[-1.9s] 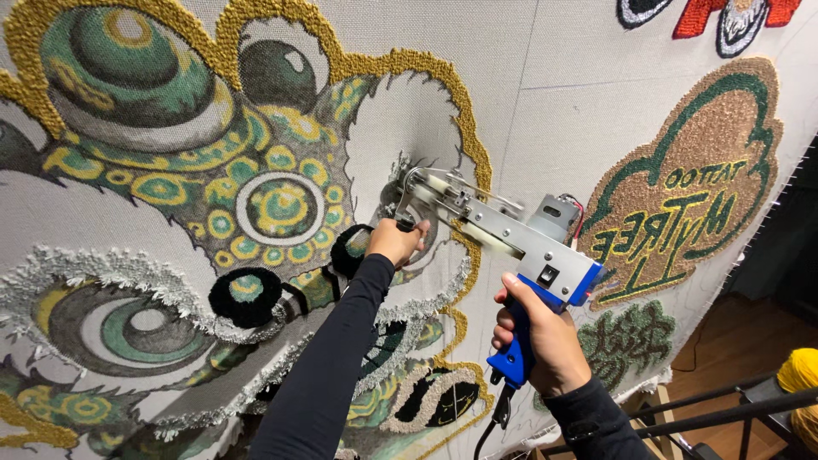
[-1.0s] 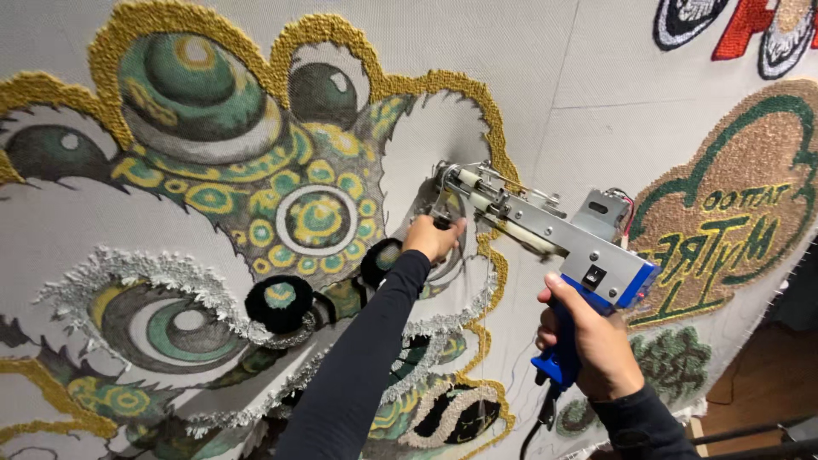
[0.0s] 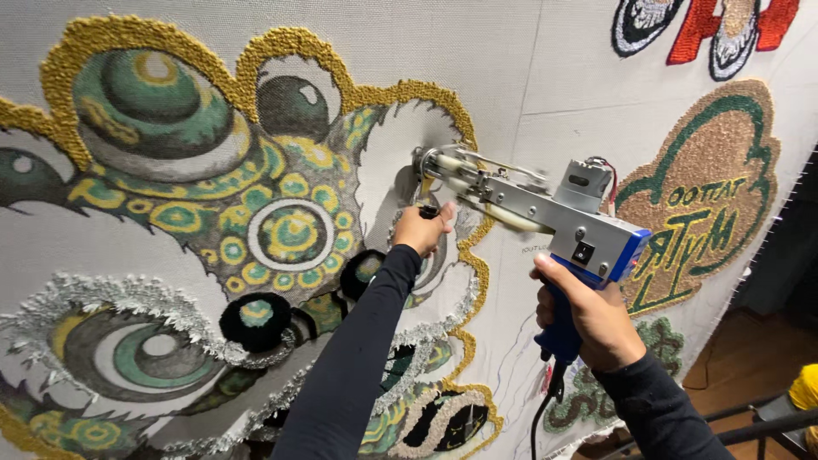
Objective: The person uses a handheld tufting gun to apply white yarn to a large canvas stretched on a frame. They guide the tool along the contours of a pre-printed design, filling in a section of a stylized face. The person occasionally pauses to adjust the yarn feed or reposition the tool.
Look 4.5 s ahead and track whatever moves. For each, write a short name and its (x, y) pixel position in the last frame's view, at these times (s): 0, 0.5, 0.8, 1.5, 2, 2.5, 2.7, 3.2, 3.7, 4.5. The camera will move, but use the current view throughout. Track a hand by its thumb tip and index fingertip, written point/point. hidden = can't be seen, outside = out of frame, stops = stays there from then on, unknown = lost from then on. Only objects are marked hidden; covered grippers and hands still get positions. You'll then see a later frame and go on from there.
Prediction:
silver and blue tufting gun: (562, 226) (586, 224) (641, 227) (613, 268) (600, 264) (538, 256) (538, 255) (540, 247) (542, 240) (567, 219)
left hand: (453, 204)/(443, 224) (469, 218)/(465, 223) (501, 227)/(509, 227) (490, 274)/(492, 279) (484, 274)/(481, 278) (448, 249)/(439, 265) (441, 242)/(432, 267) (441, 237)/(431, 258) (440, 233)/(431, 251) (459, 207)/(450, 228)
right hand: (543, 261)/(541, 278) (577, 263)/(560, 274) (645, 270)/(615, 284) (623, 313)/(602, 329) (604, 306)/(583, 323) (530, 296)/(529, 310) (524, 288)/(521, 309) (530, 277)/(520, 302) (534, 269)/(521, 294) (553, 252)/(545, 273)

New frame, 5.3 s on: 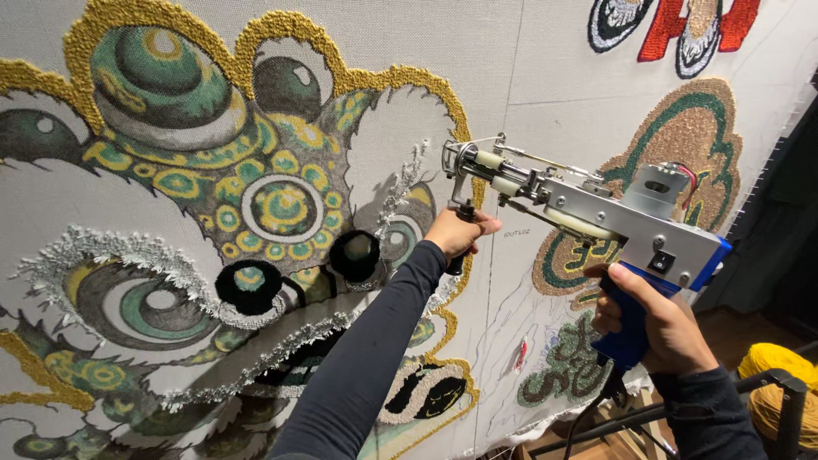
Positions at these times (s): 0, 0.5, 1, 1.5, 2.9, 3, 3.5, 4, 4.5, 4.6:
silver and blue tufting gun: (622, 227) (588, 252) (570, 245) (521, 237) (539, 210) (541, 206) (567, 205) (630, 225) (588, 246) (586, 246)
left hand: (498, 225)/(490, 225) (479, 257)/(477, 264) (467, 256)/(463, 261) (427, 232)/(420, 249) (442, 203)/(433, 220) (443, 199)/(436, 220) (462, 204)/(465, 197) (502, 221)/(501, 225) (473, 250)/(480, 254) (474, 254)/(476, 260)
right hand: (618, 271)/(590, 276) (590, 293)/(572, 303) (566, 281)/(550, 296) (512, 264)/(503, 286) (528, 236)/(518, 259) (531, 232)/(520, 256) (557, 236)/(537, 249) (629, 263)/(594, 269) (592, 284)/(566, 294) (588, 283)/(564, 294)

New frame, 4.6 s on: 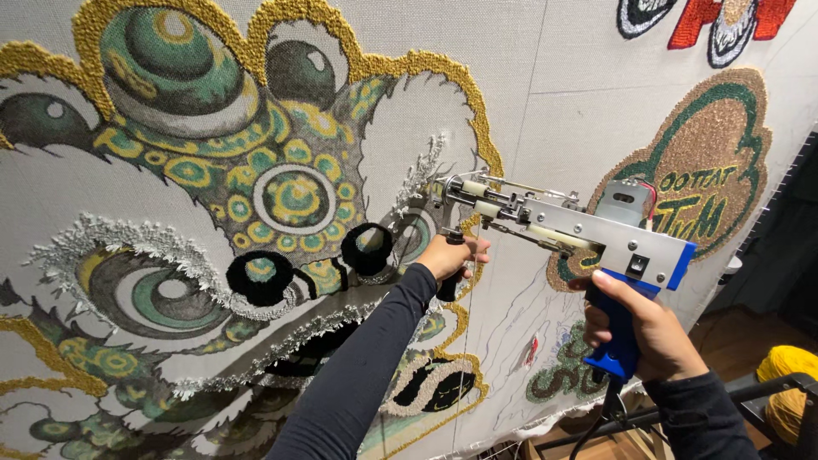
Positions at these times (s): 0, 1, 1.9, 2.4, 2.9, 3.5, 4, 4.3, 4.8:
silver and blue tufting gun: (601, 239) (531, 224) (547, 215) (556, 207) (569, 195) (624, 212) (620, 245) (596, 245) (612, 260)
left hand: (483, 244)/(485, 250) (439, 217)/(431, 235) (445, 205)/(440, 219) (457, 195)/(448, 212) (464, 180)/(454, 198) (504, 202)/(505, 207) (495, 234)/(488, 241) (482, 240)/(477, 250) (437, 187)/(416, 182)
right hand: (601, 277)/(576, 288) (520, 249)/(508, 273) (537, 238)/(518, 261) (544, 231)/(532, 255) (553, 219)/(539, 241) (625, 248)/(593, 255) (621, 282)/(590, 290) (597, 281)/(574, 293) (613, 302)/(580, 307)

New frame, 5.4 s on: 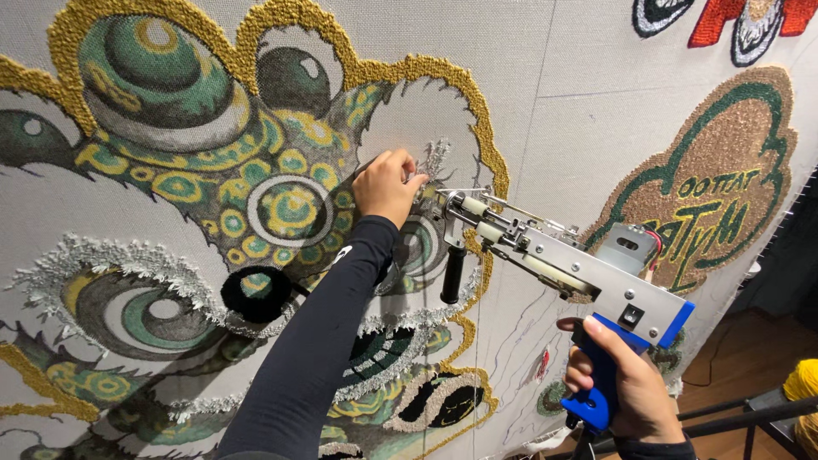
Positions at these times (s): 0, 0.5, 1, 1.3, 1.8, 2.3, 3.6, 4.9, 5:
silver and blue tufting gun: (593, 281) (586, 276) (545, 255) (536, 256) (536, 251) (536, 245) (551, 225) (615, 216) (634, 222)
left hand: (427, 177)/(408, 175) (427, 178)/(410, 177) (433, 237)/(428, 247) (452, 259)/(433, 259) (421, 237)/(404, 244) (421, 229)/(405, 238) (431, 208)/(412, 219) (489, 208)/(488, 201) (503, 216)/(505, 212)
right hand: (594, 324)/(571, 333) (584, 317)/(554, 324) (534, 295)/(528, 305) (519, 288)/(504, 298) (526, 282)/(507, 301) (528, 274)/(509, 293) (539, 253)/(522, 274) (607, 259)/(580, 265) (628, 266)/(597, 273)

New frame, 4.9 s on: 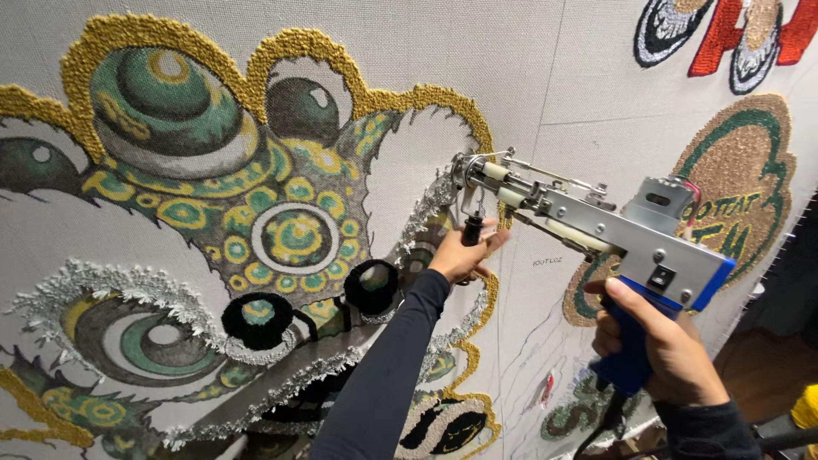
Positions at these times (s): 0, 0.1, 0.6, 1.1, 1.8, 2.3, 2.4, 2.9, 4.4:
silver and blue tufting gun: (621, 244) (640, 250) (660, 290) (617, 287) (573, 265) (564, 256) (567, 253) (568, 244) (654, 267)
left hand: (496, 236)/(494, 228) (509, 243)/(510, 239) (515, 273)/(513, 273) (496, 282)/(492, 287) (473, 262)/(468, 265) (457, 241)/(453, 246) (459, 239)/(458, 243) (464, 231)/(462, 234) (509, 261)/(510, 260)
right hand: (616, 287)/(589, 293) (638, 294)/(606, 301) (664, 340)/(621, 337) (621, 330)/(589, 339) (563, 306)/(550, 316) (547, 290)/(535, 309) (549, 288)/(537, 307) (551, 279)/(543, 297) (657, 315)/(615, 318)

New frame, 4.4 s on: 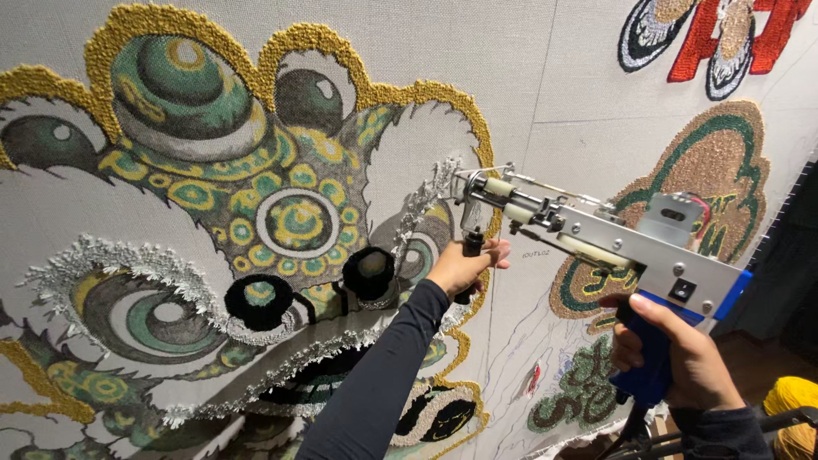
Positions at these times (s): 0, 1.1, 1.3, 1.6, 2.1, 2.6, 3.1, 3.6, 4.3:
silver and blue tufting gun: (639, 257) (537, 249) (543, 243) (551, 240) (564, 220) (620, 244) (635, 277) (608, 281) (550, 257)
left hand: (503, 252)/(503, 252) (456, 233)/(456, 237) (449, 231)/(448, 236) (449, 225)/(445, 235) (462, 208)/(460, 214) (500, 232)/(505, 236) (506, 264)/(505, 265) (494, 271)/(490, 272) (459, 247)/(455, 249)
right hand: (641, 300)/(603, 305) (531, 293)/(528, 294) (527, 277)/(526, 292) (532, 270)/(528, 287) (549, 253)/(541, 270) (617, 287)/(587, 288) (635, 323)/(607, 330) (610, 323)/(579, 329) (538, 292)/(522, 301)

